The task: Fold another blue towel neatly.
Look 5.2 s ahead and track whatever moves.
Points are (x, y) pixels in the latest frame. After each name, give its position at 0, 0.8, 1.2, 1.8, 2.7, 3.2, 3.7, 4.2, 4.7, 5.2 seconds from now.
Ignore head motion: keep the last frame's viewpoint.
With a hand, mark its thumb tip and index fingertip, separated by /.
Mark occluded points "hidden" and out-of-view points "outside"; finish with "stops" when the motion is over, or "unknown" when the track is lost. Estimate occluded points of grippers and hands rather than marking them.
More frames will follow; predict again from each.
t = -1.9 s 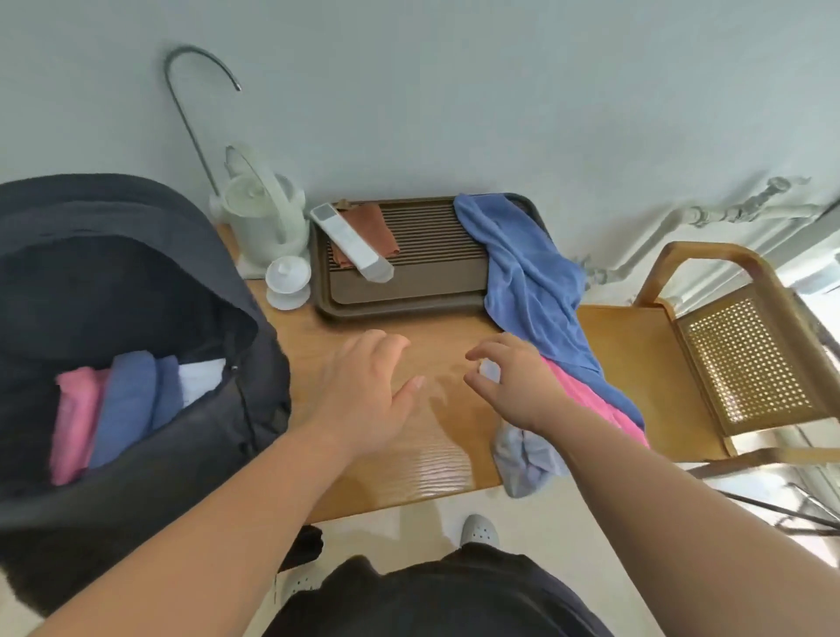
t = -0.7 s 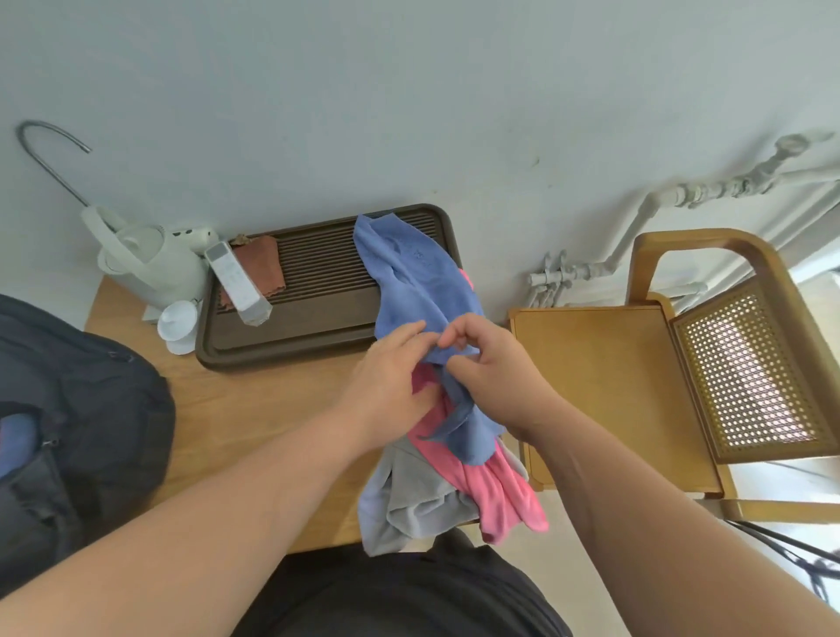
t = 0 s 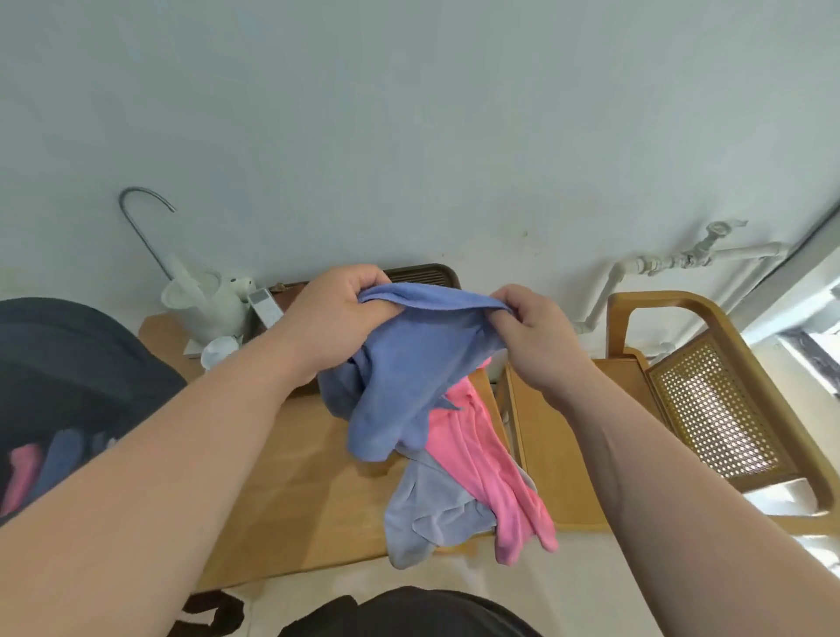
blue towel: (409, 357) (340, 512) (376, 469) (410, 454) (396, 412) (400, 410) (395, 418) (401, 418) (369, 435) (367, 446)
left hand: (393, 304)/(391, 315) (244, 499)/(235, 513) (304, 434)/(297, 457) (339, 394)/(341, 415) (430, 492)/(425, 465) (428, 458)/(421, 462) (391, 509)/(356, 486) (307, 465)/(302, 470) (266, 401)/(259, 382) (292, 512)/(283, 475)
right hand: (496, 313)/(488, 325) (391, 508)/(419, 503) (442, 415)/(434, 416) (468, 373)/(468, 394) (473, 437)/(491, 438) (501, 439)/(490, 442) (411, 457)/(403, 439) (397, 478)/(407, 459) (398, 487)/(400, 484) (368, 498)/(382, 485)

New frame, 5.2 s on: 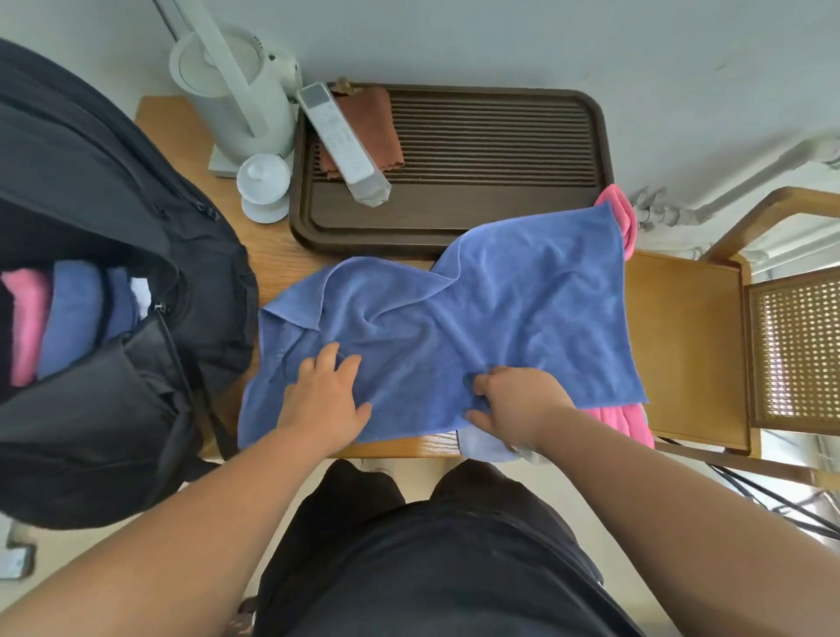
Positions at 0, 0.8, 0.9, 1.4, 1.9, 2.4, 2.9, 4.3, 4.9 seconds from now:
blue towel: (449, 335) (458, 336) (458, 327) (481, 322) (475, 333) (412, 351) (437, 354) (488, 318) (492, 327)
left hand: (370, 402)/(355, 356) (305, 325)/(303, 333) (310, 312)/(311, 323) (374, 324)/(341, 291) (338, 315)/(335, 322) (239, 380)/(234, 393) (301, 382)/(274, 404) (390, 382)/(358, 394) (410, 397)/(400, 396)
right hand: (467, 407)/(478, 392) (411, 326)/(419, 303) (385, 320)/(389, 293) (365, 283)/(355, 283) (366, 276)/(343, 278) (252, 220)/(264, 224) (302, 211)/(265, 212) (489, 381)/(491, 353) (581, 406)/(573, 382)

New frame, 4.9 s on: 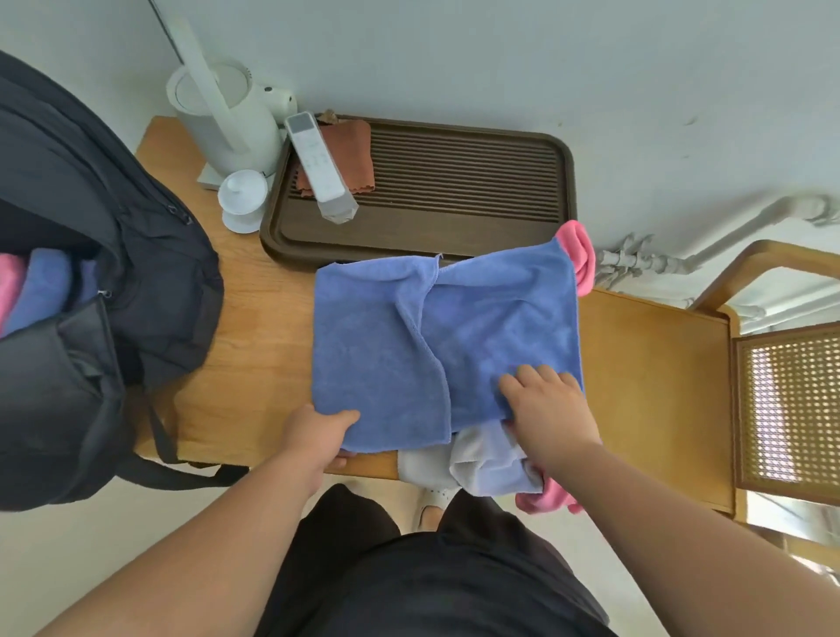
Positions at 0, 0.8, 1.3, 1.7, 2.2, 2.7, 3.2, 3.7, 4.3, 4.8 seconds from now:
blue towel: (444, 348) (364, 416) (366, 401) (377, 397) (371, 389) (370, 389) (375, 391) (374, 386) stops
left hand: (355, 411)/(346, 409) (236, 474)/(232, 478) (288, 373)/(273, 346) (306, 327)/(293, 298) (299, 307)/(286, 303) (284, 320)/(271, 321) (283, 327)/(274, 327) (276, 310)/(267, 301) (321, 359)/(309, 310) (332, 369)/(311, 290)
right hand: (528, 438)/(519, 411) (457, 513)/(445, 503) (389, 375)/(402, 355) (394, 334)/(394, 327) (401, 317)/(400, 319) (404, 310)/(410, 313) (369, 321)/(361, 298) (363, 318)/(362, 298) (365, 326)/(383, 326) (374, 319)/(387, 312)

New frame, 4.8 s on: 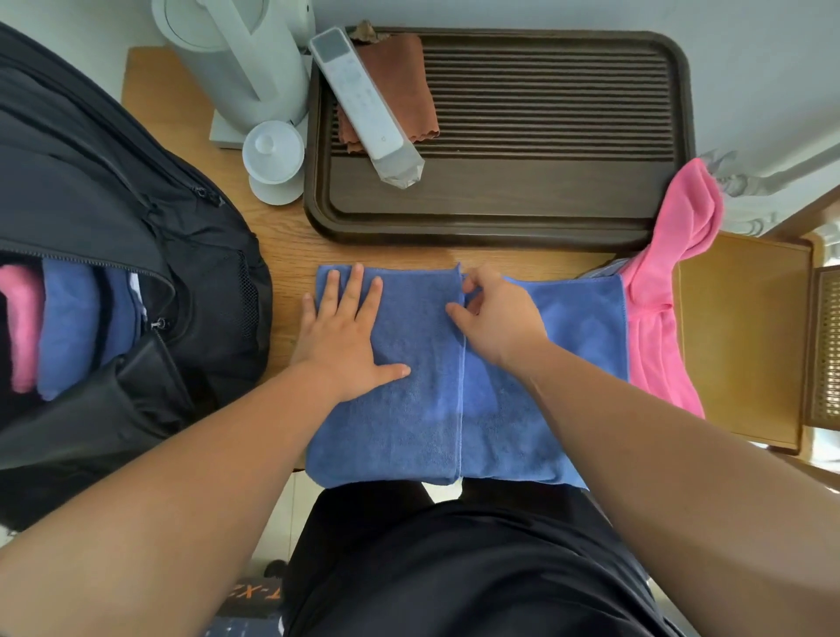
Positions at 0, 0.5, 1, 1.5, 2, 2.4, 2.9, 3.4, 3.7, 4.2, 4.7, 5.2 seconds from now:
blue towel: (465, 377) (469, 381) (459, 377) (462, 381) (462, 384) (464, 399) (520, 412) (523, 401) (548, 410) (533, 396) (516, 388) (515, 390)
left hand: (411, 363)/(373, 272) (459, 427)/(431, 435) (466, 467)/(439, 447) (437, 470)/(434, 479) (435, 473)/(437, 481) (437, 482)/(432, 498) (586, 507)/(583, 514) (593, 493)/(590, 500) (622, 509)/(626, 515) (560, 448)/(550, 441) (444, 337)/(415, 290) (421, 307)/(412, 307)
right hand: (454, 304)/(467, 293) (484, 372)/(481, 330) (495, 400)/(479, 332) (452, 376)/(453, 330) (452, 367)/(448, 327) (455, 358)/(451, 331) (588, 345)/(577, 304) (606, 368)/(597, 330) (635, 355)/(618, 322) (616, 363)/(610, 312) (604, 308)/(600, 285) (620, 298)/(606, 299)

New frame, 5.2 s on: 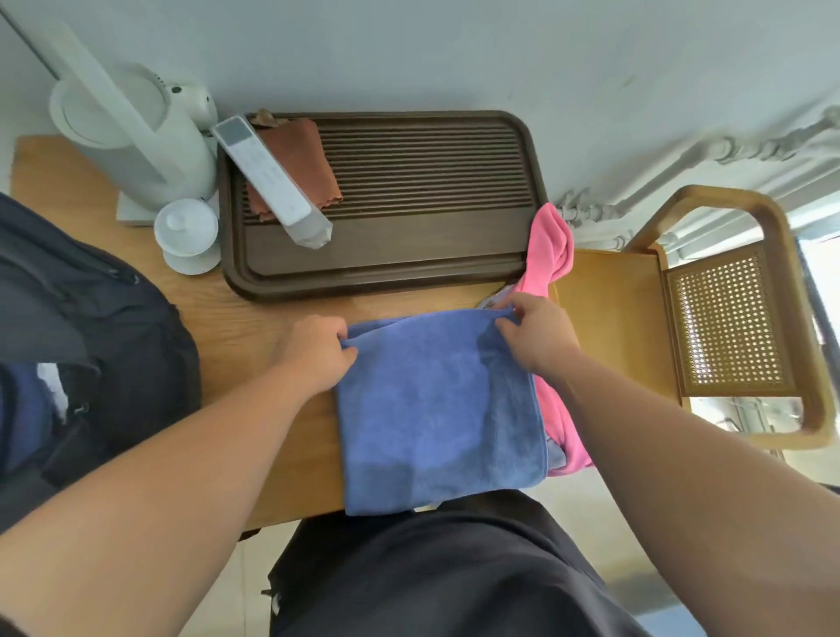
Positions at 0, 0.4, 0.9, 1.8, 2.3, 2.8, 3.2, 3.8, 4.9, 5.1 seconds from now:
blue towel: (440, 410) (445, 426) (545, 552) (430, 526) (373, 393) (363, 379) (366, 387) (365, 388) (401, 390) (428, 382)
left hand: (348, 350)/(339, 351) (331, 373)/(314, 379) (355, 560)/(364, 591) (249, 483)/(250, 487) (230, 303)/(235, 293) (248, 397)/(268, 396) (265, 425)/(279, 420) (283, 384)/(245, 363) (367, 381)/(361, 356) (430, 364)/(428, 349)
right hand: (509, 319)/(499, 321) (543, 335)/(526, 336) (680, 416)/(713, 455) (573, 394)/(567, 402) (503, 283)/(484, 275) (461, 378)/(470, 403) (454, 394)/(470, 415) (366, 399)/(374, 340) (440, 383)/(438, 370) (470, 388)/(458, 367)

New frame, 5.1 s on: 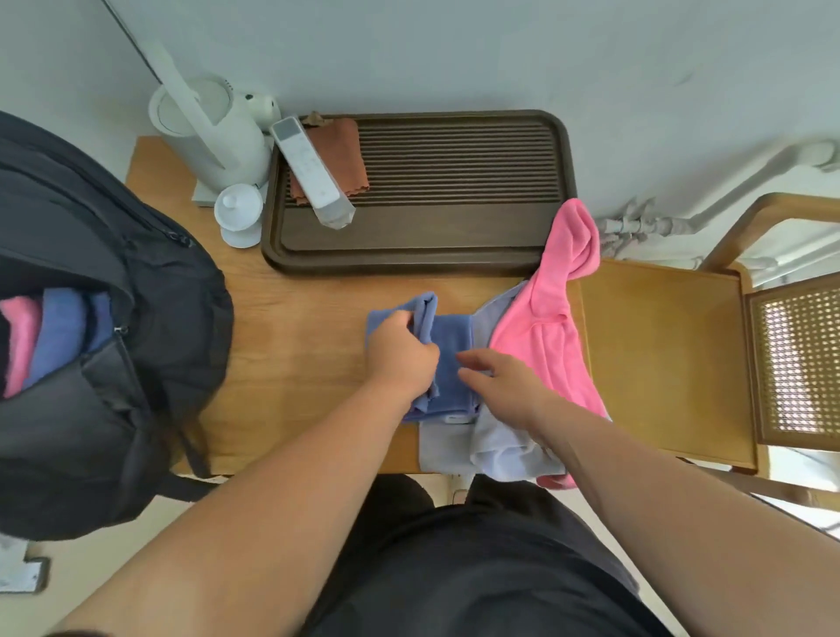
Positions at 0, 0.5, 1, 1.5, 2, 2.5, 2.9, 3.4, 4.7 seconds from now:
blue towel: (423, 361) (432, 361) (433, 362) (426, 363) (370, 370) (375, 372) (370, 370) (367, 378) (354, 357)
left hand: (424, 342)/(426, 329) (411, 355)/(408, 336) (433, 380)/(402, 331) (415, 385)/(399, 381) (346, 351)/(339, 319) (364, 359)/(359, 328) (334, 366)/(343, 346) (376, 427)/(358, 369) (344, 374)/(331, 360)
right hand: (462, 371)/(457, 353) (461, 373)/(453, 360) (464, 382)/(470, 379) (447, 352)/(437, 330) (408, 382)/(419, 384) (403, 359)/(400, 323) (401, 387)/(394, 338) (386, 412)/(404, 370) (369, 332)/(371, 284)

